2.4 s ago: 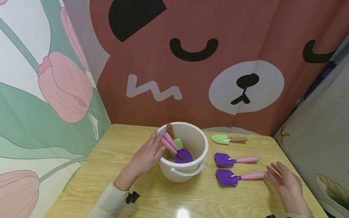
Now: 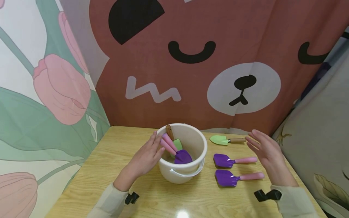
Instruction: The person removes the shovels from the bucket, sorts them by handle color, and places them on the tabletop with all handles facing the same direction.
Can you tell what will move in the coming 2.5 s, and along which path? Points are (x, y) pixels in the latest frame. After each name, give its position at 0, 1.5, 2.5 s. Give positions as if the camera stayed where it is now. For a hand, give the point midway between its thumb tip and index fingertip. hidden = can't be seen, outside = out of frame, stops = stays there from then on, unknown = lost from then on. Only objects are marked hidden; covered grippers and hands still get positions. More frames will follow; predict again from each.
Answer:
right hand: (254, 130) (231, 115) (207, 112)

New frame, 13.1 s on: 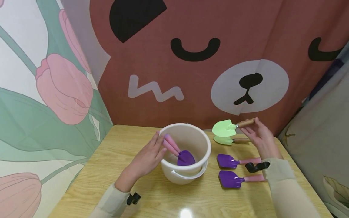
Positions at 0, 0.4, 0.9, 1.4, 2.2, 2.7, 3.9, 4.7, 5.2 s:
green shovel with wooden handle: hidden (235, 133) (237, 138) (237, 141) (236, 144) (236, 145) (234, 148) (234, 150) (234, 151)

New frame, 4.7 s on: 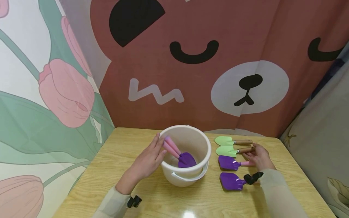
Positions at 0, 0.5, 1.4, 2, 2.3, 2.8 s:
right hand: (256, 144) (260, 143) (268, 135) (256, 125) (245, 119) (234, 118)

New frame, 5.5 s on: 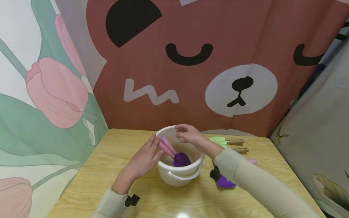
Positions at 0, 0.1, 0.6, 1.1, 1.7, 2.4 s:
right hand: (176, 132) (176, 132) (173, 133) (169, 135) (165, 137) (164, 137)

